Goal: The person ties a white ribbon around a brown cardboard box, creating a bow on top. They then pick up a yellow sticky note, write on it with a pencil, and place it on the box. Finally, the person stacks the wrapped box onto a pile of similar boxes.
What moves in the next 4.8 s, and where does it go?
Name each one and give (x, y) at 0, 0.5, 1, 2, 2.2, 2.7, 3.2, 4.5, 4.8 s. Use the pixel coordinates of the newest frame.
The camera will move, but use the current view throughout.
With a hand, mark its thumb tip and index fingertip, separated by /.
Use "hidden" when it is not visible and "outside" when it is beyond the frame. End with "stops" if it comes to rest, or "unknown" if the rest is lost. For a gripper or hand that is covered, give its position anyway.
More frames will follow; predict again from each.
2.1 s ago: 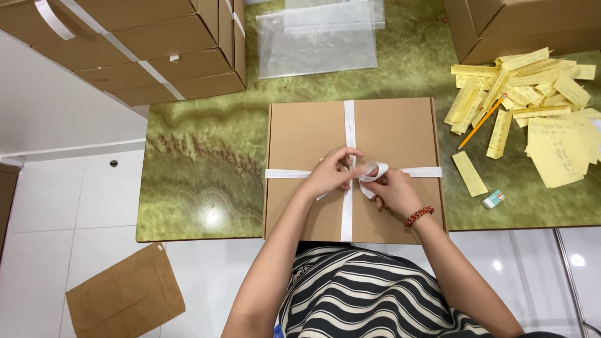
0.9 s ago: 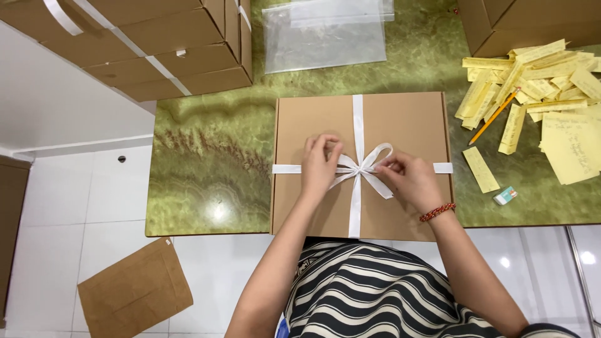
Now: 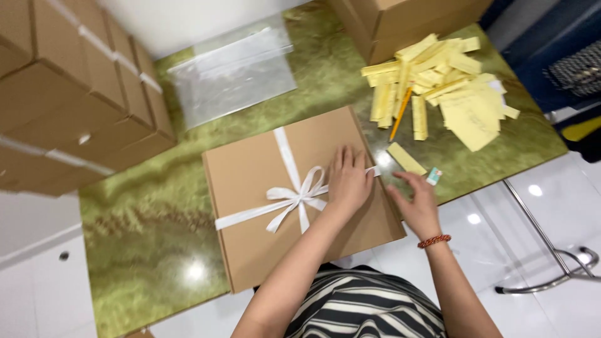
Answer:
flat brown cardboard box: (300, 195) (294, 183) (292, 166) (297, 159) stops
yellow sticky note: hidden hidden hidden hidden hidden hidden (455, 116) (392, 121) (408, 123)
small bunch of yellow notes: (473, 120) (473, 120) (473, 120) (473, 120) (473, 120) (468, 123) (466, 110) (368, 124) (371, 128)
left hand: (371, 171)/(363, 152) (373, 153)/(360, 133) (383, 139)/(350, 113) (362, 122)/(349, 97) (361, 123)/(348, 98) (362, 124)/(348, 100) (382, 113)/(378, 93) (360, 111)/(360, 114) (360, 113)/(363, 98)
right hand: (388, 186)/(392, 173) (380, 178)/(378, 168) (421, 142)/(416, 140) (468, 135)/(496, 132) (467, 138)/(495, 133) (478, 140)/(498, 133) (475, 125)/(489, 117) (422, 118)/(430, 118) (430, 112)/(438, 106)

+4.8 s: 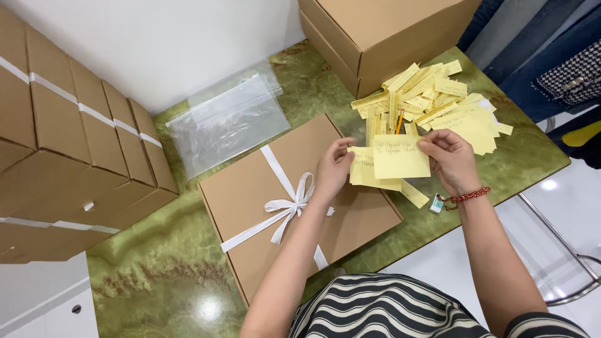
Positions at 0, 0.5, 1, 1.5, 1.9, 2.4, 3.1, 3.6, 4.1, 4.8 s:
yellow sticky note: (401, 157) (383, 174) (333, 166) (356, 157) (336, 170) (318, 190) (317, 200) (317, 204) (318, 206) (326, 212)
small bunch of yellow notes: (364, 167) (370, 148) (359, 172) (467, 131) stops
left hand: (352, 153)/(354, 138) (358, 147)/(361, 149) (340, 147)/(348, 151) (343, 164)/(338, 154) (322, 181)/(306, 155) (318, 198)/(308, 179) (304, 200)/(303, 194) (302, 204)/(301, 198) (302, 205)/(301, 200) (309, 208)/(310, 203)
right hand: (421, 144)/(428, 138) (407, 148)/(412, 140) (376, 182)/(363, 180) (460, 137)/(465, 146) (356, 167)/(354, 153) (325, 188)/(322, 159) (321, 191)/(319, 181) (323, 194)/(322, 186) (322, 197)/(321, 189) (319, 204)/(317, 202)

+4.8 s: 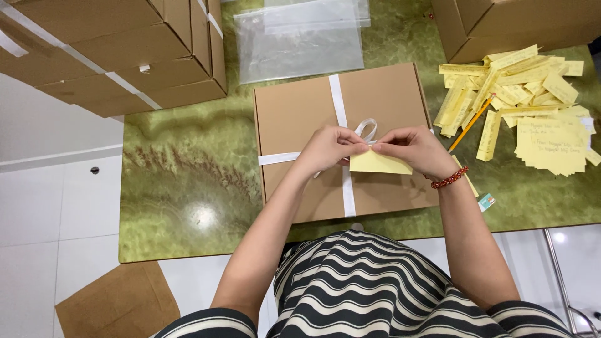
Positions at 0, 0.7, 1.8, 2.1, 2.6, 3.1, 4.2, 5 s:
yellow sticky note: (378, 161) (377, 147) (378, 99) (371, 99) (372, 100) (367, 102) stops
orange-yellow pencil: (471, 123) (471, 123) (471, 120) (475, 123) (455, 95) (397, 96) (406, 93) (402, 93)
left hand: (366, 149)/(366, 145) (361, 138)/(359, 135) (354, 98)/(350, 96) (349, 106)/(347, 100) (347, 106)/(339, 85) (348, 112)/(337, 80) (351, 111)/(339, 81) (349, 109)/(340, 84)
right hand: (375, 150)/(374, 147) (393, 141)/(399, 138) (452, 137)/(452, 145) (463, 137)/(461, 144) (399, 97)/(404, 93) (354, 100)/(354, 96) (361, 95)/(360, 91) (357, 102)/(358, 100)

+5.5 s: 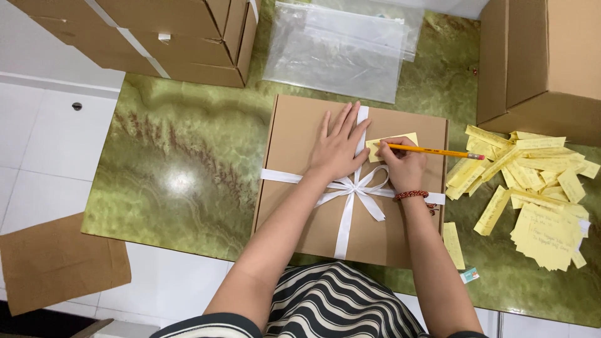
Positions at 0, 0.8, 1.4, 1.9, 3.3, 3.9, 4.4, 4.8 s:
orange-yellow pencil: (430, 150) (436, 150) (434, 154) (435, 153) (441, 152) stops
right hand: (380, 143)/(381, 141) (386, 141)/(387, 138) (386, 144)/(385, 140) (388, 143)/(388, 140) (393, 142)/(393, 139) stops

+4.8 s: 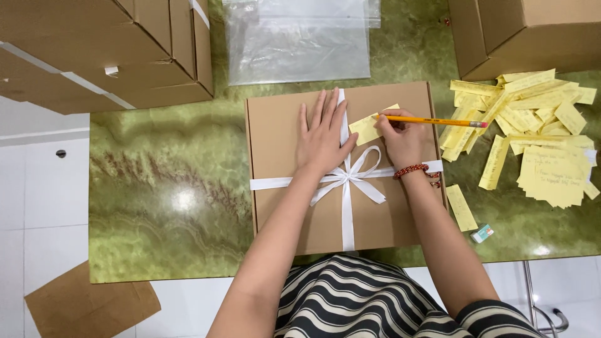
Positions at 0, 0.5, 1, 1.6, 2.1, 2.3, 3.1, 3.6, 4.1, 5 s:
orange-yellow pencil: (431, 120) (444, 118) (437, 119) (437, 119) (439, 119) (439, 118) (444, 119) (447, 119) (449, 120) (411, 138)
right hand: (380, 117)/(380, 114) (389, 112)/(390, 107) (385, 120)/(383, 115) (387, 118)/(385, 115) (390, 117)/(388, 114) (391, 117)/(389, 114) (395, 116)/(394, 112) (399, 113)/(398, 110) (400, 112)/(400, 109) (363, 132)/(362, 128)

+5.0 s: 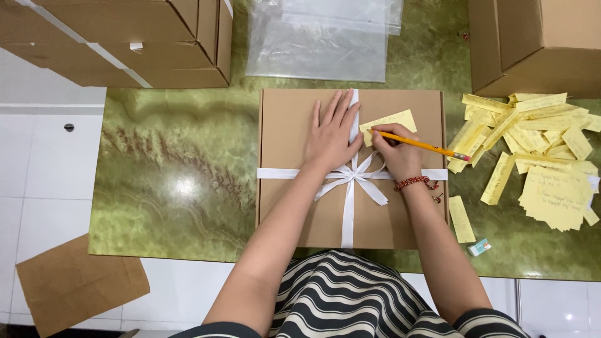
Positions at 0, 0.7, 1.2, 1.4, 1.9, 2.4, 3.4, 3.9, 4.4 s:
orange-yellow pencil: (419, 144) (425, 141) (445, 139) (430, 140) (429, 140) (433, 139) (436, 136) stops
right hand: (372, 134)/(372, 129) (376, 132)/(376, 128) (397, 123)/(397, 116) (379, 132)/(379, 126) (380, 132)/(378, 127) (384, 131)/(383, 127) (388, 129)/(387, 126) stops

